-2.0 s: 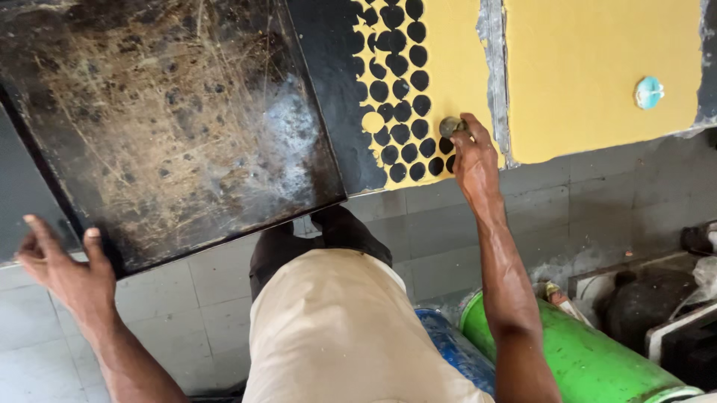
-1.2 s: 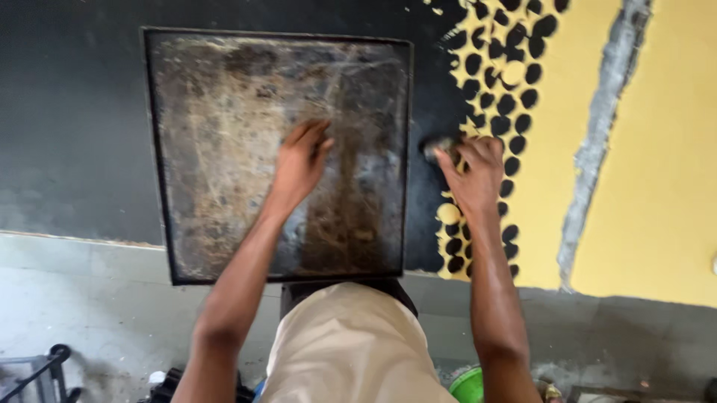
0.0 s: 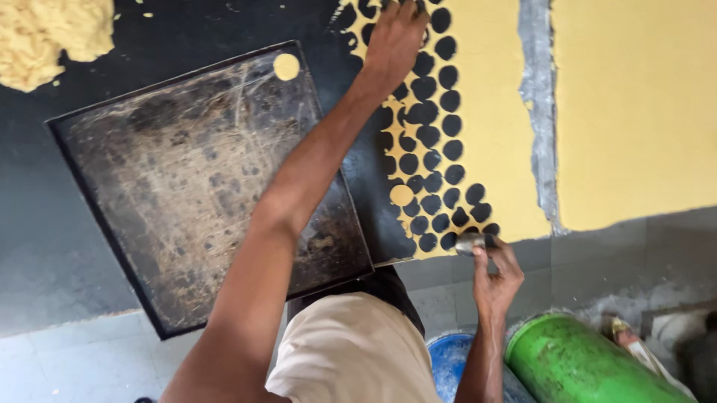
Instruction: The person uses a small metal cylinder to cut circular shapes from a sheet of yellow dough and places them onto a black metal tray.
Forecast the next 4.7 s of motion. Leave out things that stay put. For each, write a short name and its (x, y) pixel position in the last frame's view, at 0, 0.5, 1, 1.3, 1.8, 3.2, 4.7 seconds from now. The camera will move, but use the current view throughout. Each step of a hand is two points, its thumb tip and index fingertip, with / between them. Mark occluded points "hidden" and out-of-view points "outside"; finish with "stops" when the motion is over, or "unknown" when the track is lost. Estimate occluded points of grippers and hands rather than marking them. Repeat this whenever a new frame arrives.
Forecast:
small metal cylinder cutter: (472, 243) (443, 232) (452, 238) (448, 236) (435, 235) (344, 169) (271, 185)
yellow dough disc: (401, 195) (401, 195) (401, 195) (361, 176) (282, 139) (240, 142) (240, 142)
left hand: (413, 28)/(424, 8) (295, 134)/(274, 96) (342, 158)/(352, 145) (373, 191)/(397, 184) (293, 149)/(278, 117) (257, 174)/(251, 156) (259, 207)/(254, 180)
right hand: (479, 245)/(483, 244) (448, 235)/(453, 236) (457, 242)/(464, 241) (453, 240)/(460, 239) (439, 230)/(447, 230) (336, 182)/(354, 163) (278, 195)/(291, 185)

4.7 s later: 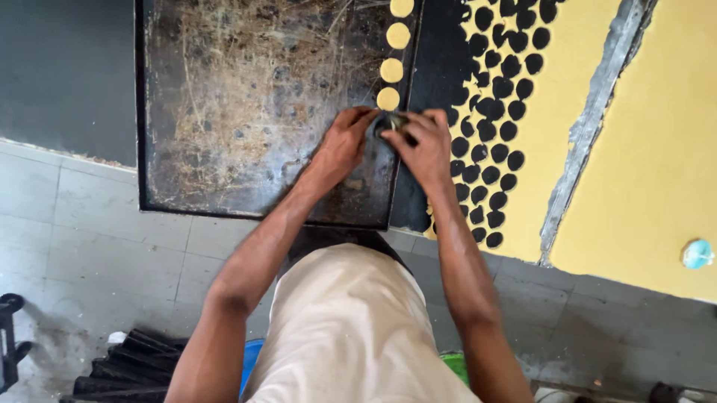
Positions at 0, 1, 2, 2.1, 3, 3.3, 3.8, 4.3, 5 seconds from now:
small metal cylinder cutter: (389, 124) (521, 147) (536, 116) (532, 119) (496, 171) (542, 204) (521, 240) (510, 207) (459, 84)
left hand: (358, 140)/(375, 113) (358, 161)/(361, 147) (386, 173)/(386, 145) (379, 173)/(378, 149) (359, 208)/(369, 181) (327, 233)/(340, 210) (367, 213)/(380, 194) (338, 150)/(344, 131) (355, 45)/(356, 12)
right hand: (392, 135)/(405, 132) (523, 138)/(533, 139) (549, 122)/(540, 124) (539, 106)/(533, 112) (508, 169)/(505, 171) (549, 212)/(550, 210) (517, 255)/(516, 246) (520, 206)/(521, 202) (477, 81)/(473, 94)

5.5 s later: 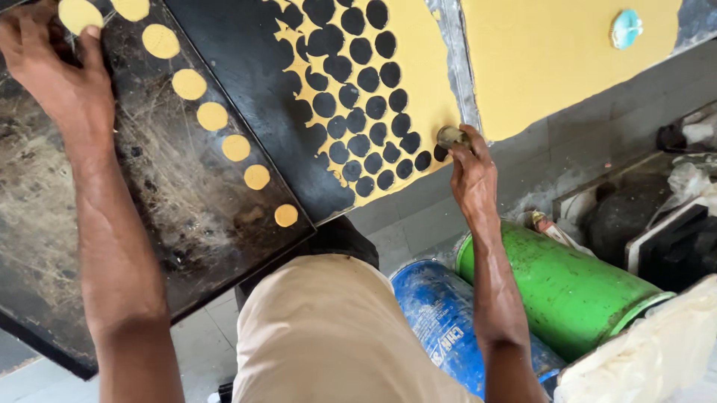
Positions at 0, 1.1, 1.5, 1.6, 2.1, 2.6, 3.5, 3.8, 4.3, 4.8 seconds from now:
small metal cylinder cutter: (451, 138) (245, 81) (453, 151) (475, 148) (428, 133) (330, 149) (398, 124) (250, 152) (413, 114) (391, 118)
yellow dough disc: (81, 15) (89, 34) stops
yellow dough disc: hidden (165, 71) (126, 48) (112, 46) (116, 59) stops
left hand: (95, 44)/(68, 16) (158, 97)/(125, 67) (136, 76)/(102, 36) (123, 77)/(82, 34) (103, 143)/(88, 127) (180, 131)/(172, 110) (144, 166)/(137, 146) (151, 160)/(137, 138) (204, 140)/(202, 120) (142, 174)/(131, 157)
right hand: (461, 154)/(455, 147) (245, 80)/(265, 81) (455, 157)/(449, 153) (482, 161)/(477, 155) (434, 129)/(442, 121) (338, 165)/(338, 161) (406, 122)/(408, 116) (264, 160)/(263, 153) (425, 129)/(417, 123) (395, 116)/(399, 104)

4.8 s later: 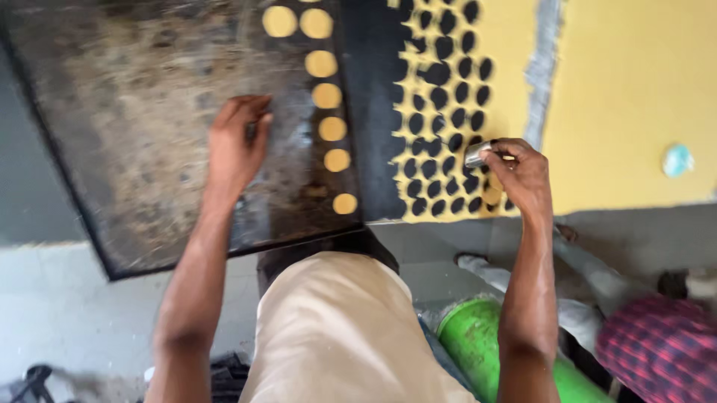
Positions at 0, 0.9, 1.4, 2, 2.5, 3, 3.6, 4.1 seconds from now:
small metal cylinder cutter: (478, 154) (494, 171) (525, 170) (307, 104) (510, 160) (495, 143) (378, 151) (539, 139)
yellow dough disc: hidden hidden hidden (278, 114) (294, 97) (284, 89) stops
yellow dough disc: hidden hidden hidden hidden hidden hidden (289, 145) (289, 126)
left hand: (267, 116)/(267, 99) (287, 79)/(279, 45) (276, 99)/(271, 77) (271, 123)/(268, 95) (294, 112)/(287, 80) (268, 151)/(261, 131) (291, 161)/(285, 131) (290, 151)/(281, 126)
right hand: (484, 153)/(489, 146) (496, 186)/(492, 178) (530, 167)/(534, 166) (306, 100)/(320, 96) (516, 170)/(505, 168) (498, 140)/(508, 134) (390, 156)/(396, 154) (539, 152)/(530, 146)

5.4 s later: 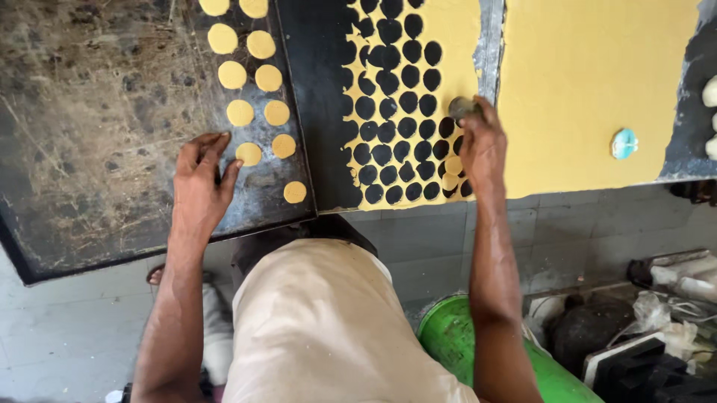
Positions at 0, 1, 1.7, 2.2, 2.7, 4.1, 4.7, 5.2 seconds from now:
small metal cylinder cutter: (462, 109) (288, 185) (470, 82) (344, 70) (267, 11) (191, 16) (474, 85) (455, 63)
yellow dough disc: hidden (250, 213) (255, 185) (270, 204) stops
yellow dough disc: hidden hidden hidden hidden hidden hidden (201, 22) (186, 21)
left hand: (238, 167)/(227, 139) (236, 225)/(235, 194) (279, 218)/(281, 194) (186, 110)/(184, 90) (182, 25)/outside (176, 54)/(175, 15) (201, 45)/(190, 14) (185, 64)/(176, 43)
right hand: (469, 112)/(460, 113) (281, 183)/(295, 176) (483, 85)/(471, 89) (343, 73)/(360, 60) (275, 19)/(286, 21) (194, 23)/(219, 16) (484, 91)/(476, 94) (455, 53)/(464, 52)

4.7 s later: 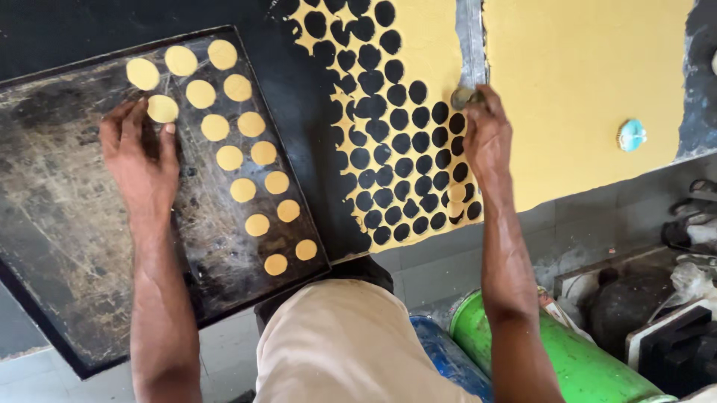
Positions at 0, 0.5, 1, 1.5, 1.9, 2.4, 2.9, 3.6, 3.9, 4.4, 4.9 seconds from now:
small metal cylinder cutter: (464, 100) (440, 82) (190, 146) (437, 62) (426, 60) (190, 163) (433, 81) (390, 85) (343, 135) (442, 28) (372, 96)
yellow dough disc: (161, 109) (143, 112) stops
yellow dough disc: hidden hidden (174, 162) (174, 141) (160, 143) stops
yellow dough disc: hidden hidden hidden hidden hidden (165, 191) (187, 166) (161, 182) stops
left hand: (167, 131)/(148, 106) (155, 158)/(141, 140) (161, 175)/(153, 144) (184, 159)/(159, 133) (178, 181)/(160, 165) (184, 195)/(175, 168) (206, 191)/(183, 162) (185, 224)/(171, 206) (177, 233)/(161, 217) (189, 223)/(180, 207) (187, 227)/(175, 209)
right hand: (476, 105)/(468, 109) (437, 73)/(447, 66) (180, 144)/(194, 132) (450, 67)/(440, 68) (424, 54)/(435, 47) (194, 176)/(213, 161) (437, 98)/(429, 97) (393, 75)/(400, 72) (350, 135)/(346, 133) (451, 48)/(441, 41) (380, 95)/(384, 89)

